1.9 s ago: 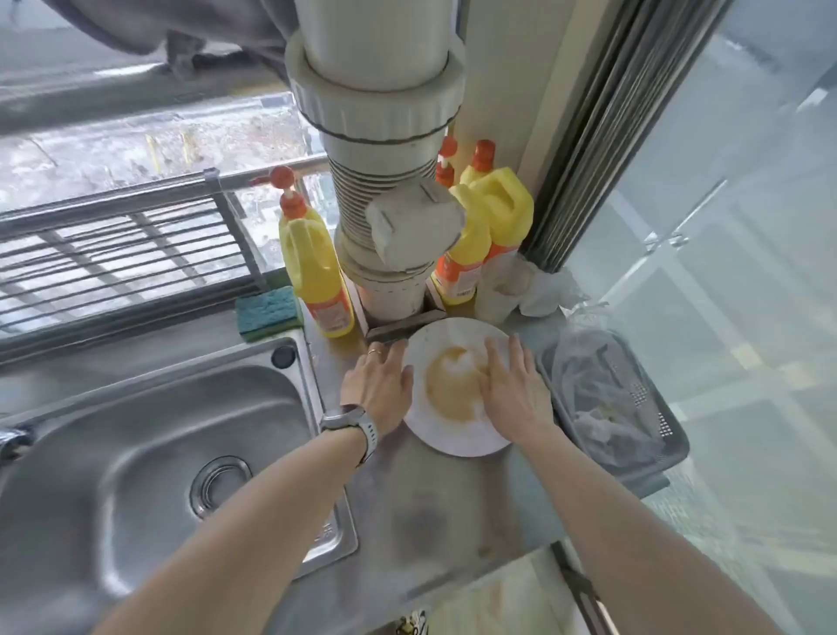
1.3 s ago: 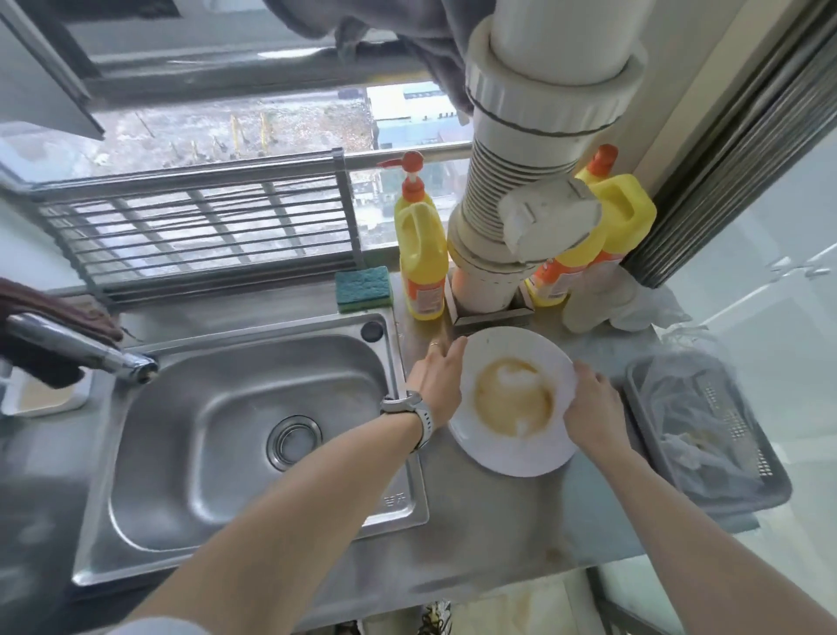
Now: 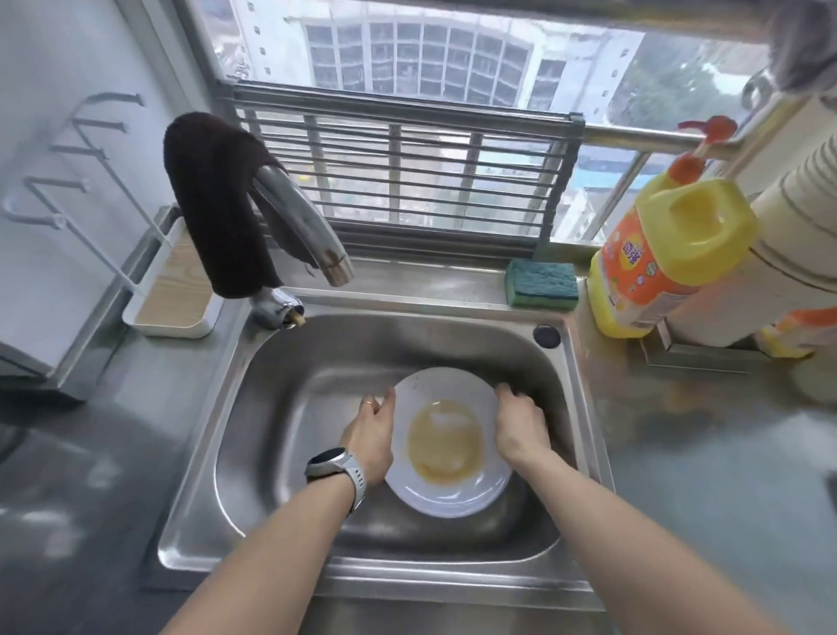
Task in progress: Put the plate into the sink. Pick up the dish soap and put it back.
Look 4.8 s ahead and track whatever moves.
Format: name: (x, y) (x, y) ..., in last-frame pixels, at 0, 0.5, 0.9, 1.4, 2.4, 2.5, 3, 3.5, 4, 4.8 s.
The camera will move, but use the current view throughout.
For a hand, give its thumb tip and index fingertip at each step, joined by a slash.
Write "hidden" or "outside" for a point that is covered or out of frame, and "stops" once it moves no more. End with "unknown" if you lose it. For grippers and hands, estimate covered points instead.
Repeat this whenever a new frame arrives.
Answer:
yellow dish soap pump bottle: (664, 251) (664, 251) (664, 251) (660, 250) (332, 438) (330, 442) (329, 438) (336, 431) (337, 427) (345, 450)
left hand: (373, 441)/(390, 388) (391, 437)/(401, 395) (473, 288)/(467, 250) (552, 232)/(543, 198) (282, 502)/(316, 468) (301, 505)/(328, 478) (328, 476)/(348, 459) (346, 469)/(368, 449) (351, 460)/(372, 445) (289, 400)/(310, 390)
right hand: (510, 414)/(503, 396) (512, 429)/(502, 401) (706, 249)/(719, 228) (767, 200)/(767, 181) (358, 396)/(321, 395) (350, 398)/(313, 404) (376, 399)/(381, 412) (348, 482)/(354, 475) (352, 480)/(353, 478) (308, 406)/(344, 371)

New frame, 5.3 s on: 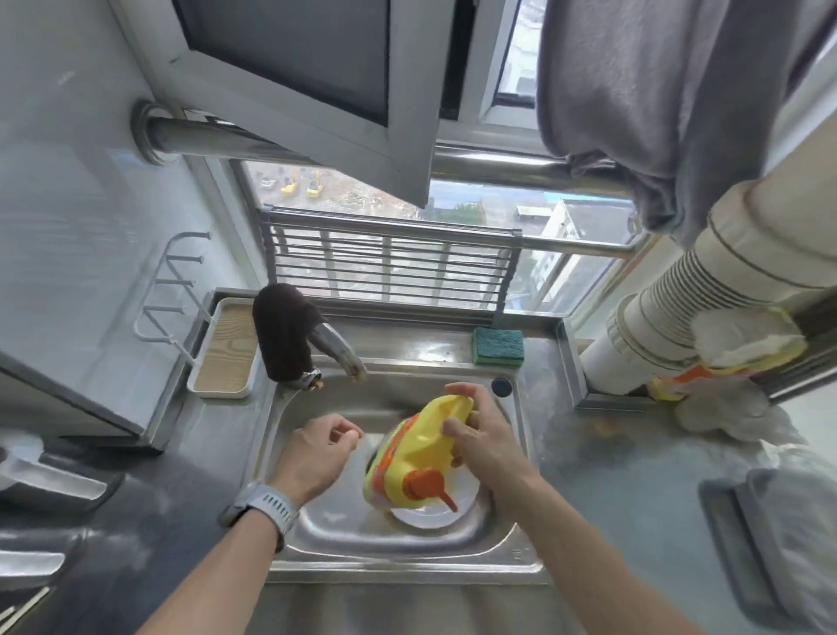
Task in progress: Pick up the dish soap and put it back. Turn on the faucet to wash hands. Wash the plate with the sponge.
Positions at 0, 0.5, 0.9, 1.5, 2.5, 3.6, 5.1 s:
yellow dish soap pump bottle: (417, 457) (646, 432) (658, 411) (641, 428) stops
green sponge: (498, 347) (498, 347) (498, 347) (498, 347) (498, 347) (498, 347) (469, 347)
left hand: (353, 433)/(360, 439) (339, 429)/(345, 432) (326, 441)/(332, 446) (326, 435)/(330, 439) (307, 386)/(307, 384) (323, 392)/(318, 395) (364, 429)/(375, 433)
right hand: (446, 425)/(444, 391) (726, 406)/(732, 407) (732, 387)/(744, 389) (454, 410)/(454, 407) (298, 388)/(301, 384) (311, 398)/(312, 400) (473, 367)/(480, 343)

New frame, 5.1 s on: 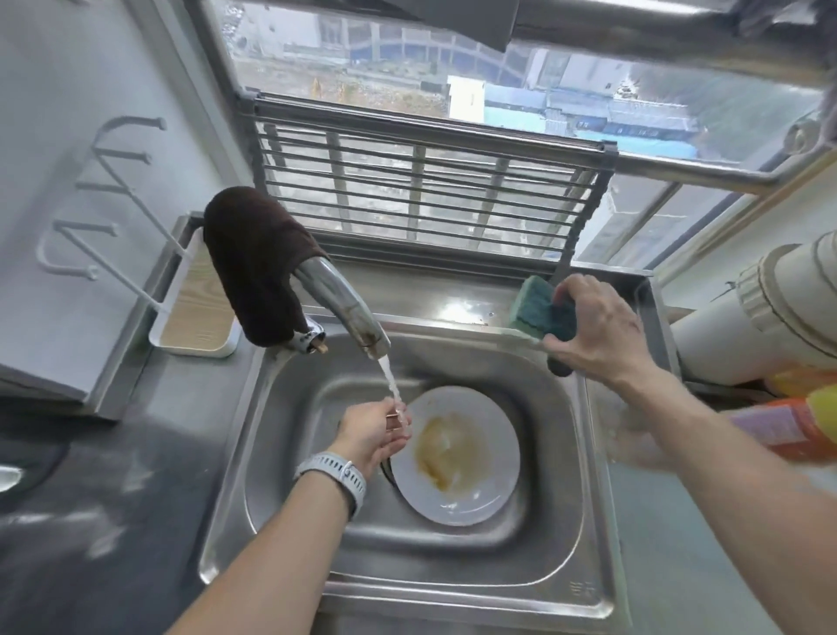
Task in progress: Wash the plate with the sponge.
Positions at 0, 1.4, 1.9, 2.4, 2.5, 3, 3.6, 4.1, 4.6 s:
white round plate: (454, 456) (440, 462) (440, 457) (438, 467) (438, 459) (436, 461) (425, 451) (425, 455) (423, 459)
green sponge: (543, 310) (411, 465) (449, 438) (413, 468) (418, 435) (442, 467) (439, 429) (415, 480) (400, 421)
left hand: (392, 406)/(406, 414) (384, 468)/(379, 458) (383, 469)/(381, 459) (382, 473)/(381, 465) (387, 475)/(381, 465) (381, 471)/(385, 464) (375, 467)/(379, 458) (382, 464)/(382, 452) (388, 463)/(383, 435)
right hand: (548, 338)/(562, 306) (421, 472)/(415, 441) (459, 447)/(459, 424) (430, 496)/(428, 469) (425, 441)/(430, 423) (447, 473)/(447, 449) (427, 428)/(442, 422) (411, 482)/(413, 447) (393, 429)/(401, 409)

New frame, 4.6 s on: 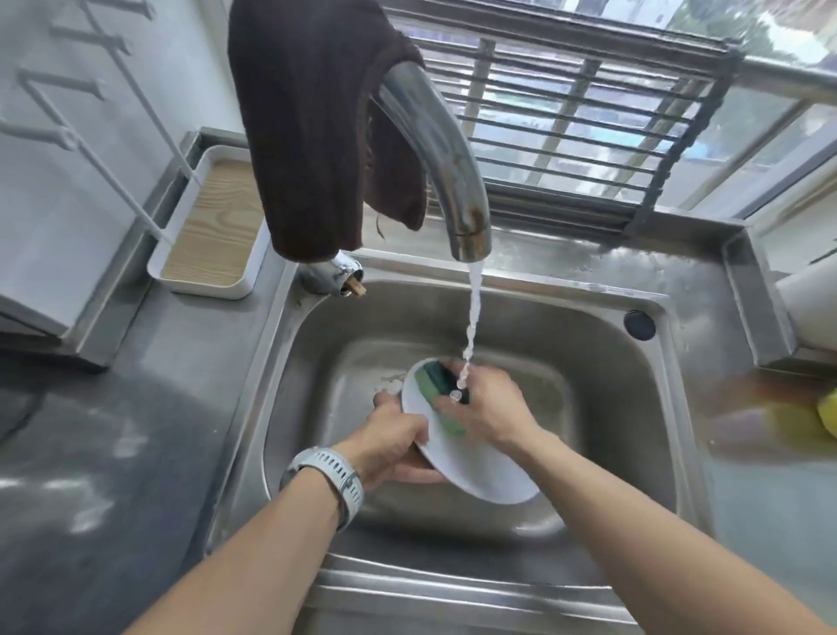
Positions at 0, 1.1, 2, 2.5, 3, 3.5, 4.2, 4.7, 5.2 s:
white round plate: (468, 435) (466, 428) (457, 420) (464, 413) (483, 429) (486, 413) (490, 416) (507, 437) (487, 415)
green sponge: (441, 389) (439, 381) (480, 384) (489, 424) (463, 444) (437, 404) (444, 395) (504, 364) (467, 457)
left hand: (429, 437)/(420, 405) (425, 423)/(415, 395) (385, 377)/(376, 383) (389, 353)/(385, 372) (407, 358)/(401, 380) (395, 351)/(397, 367) (406, 357)/(411, 366) (435, 358)/(437, 369) (426, 369)/(417, 368)
right hand: (433, 399)/(440, 377) (431, 397)/(434, 375) (473, 390)/(482, 358) (486, 436)/(490, 385) (455, 462)/(460, 402) (422, 417)/(433, 366) (433, 409)/(439, 361) (496, 365)/(518, 329) (456, 476)/(453, 408)

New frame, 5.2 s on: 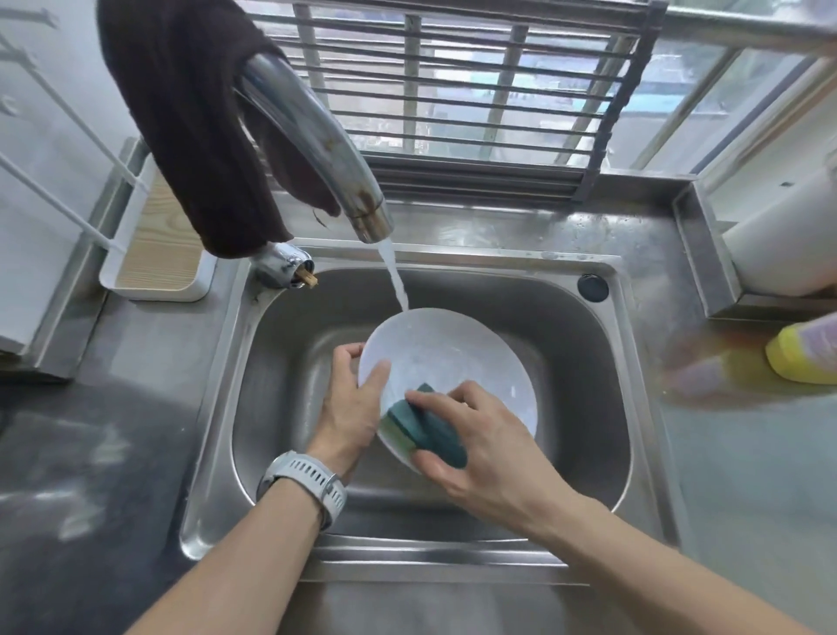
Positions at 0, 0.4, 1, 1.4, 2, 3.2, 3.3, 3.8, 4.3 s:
white round plate: (447, 389) (442, 377) (432, 404) (432, 377) (430, 405) (430, 374) (430, 373) (426, 367) (418, 395)
green sponge: (424, 429) (514, 368) (531, 405) (528, 397) (392, 312) (405, 305) (385, 344) (500, 336) (410, 370)
left hand: (384, 350)/(378, 351) (406, 380)/(399, 349) (395, 406)/(426, 383) (392, 400)/(420, 361) (371, 337)/(393, 352) (373, 338)/(394, 347) (364, 336)/(385, 344) (343, 317)/(370, 341) (339, 334)/(367, 367)
right hand: (413, 448)/(409, 386) (502, 370)/(510, 338) (491, 401)/(526, 381) (494, 402)/(529, 370) (388, 319)/(396, 284) (396, 314)/(408, 282) (372, 356)/(382, 313) (484, 332)/(500, 306) (396, 386)/(409, 341)

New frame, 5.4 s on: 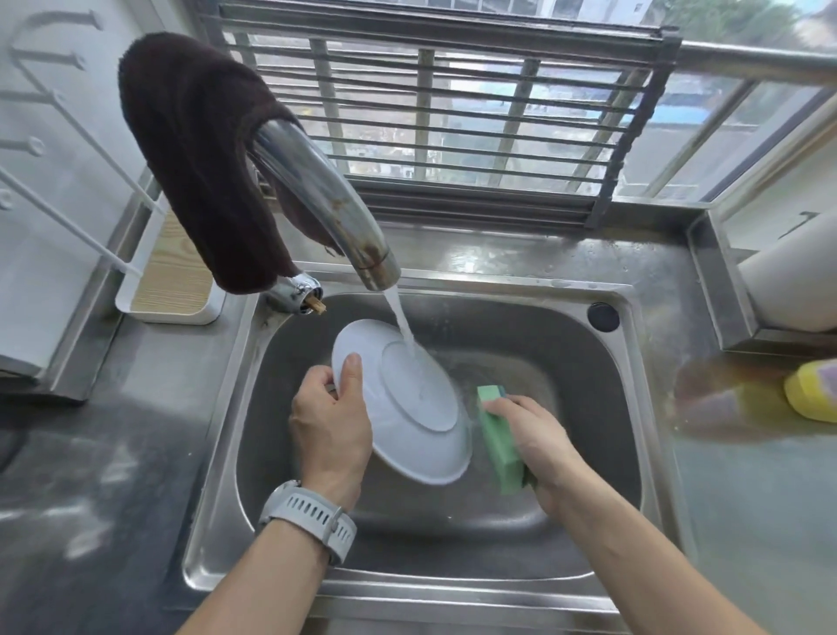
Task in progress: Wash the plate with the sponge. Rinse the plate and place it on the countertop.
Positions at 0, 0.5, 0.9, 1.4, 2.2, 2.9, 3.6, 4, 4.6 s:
white round plate: (403, 401) (419, 400) (453, 422) (419, 395) (456, 366) (409, 438) (433, 392) (362, 417) (465, 429)
green sponge: (502, 437) (522, 498) stops
left hand: (351, 351)/(342, 400) (413, 380)/(400, 390) (454, 445)/(447, 441) (354, 371)/(357, 359) (361, 323)/(386, 354) (311, 402)/(308, 445) (385, 351)/(377, 350) (284, 393)/(293, 401) (368, 393)/(366, 421)
right hand: (486, 405)/(486, 404) (484, 375)/(488, 395) (498, 405)/(488, 404) (466, 400)/(450, 392) (532, 348)/(515, 356) (460, 397)/(462, 415) (500, 371)/(489, 366) (400, 394)/(412, 405) (513, 407)/(510, 420)

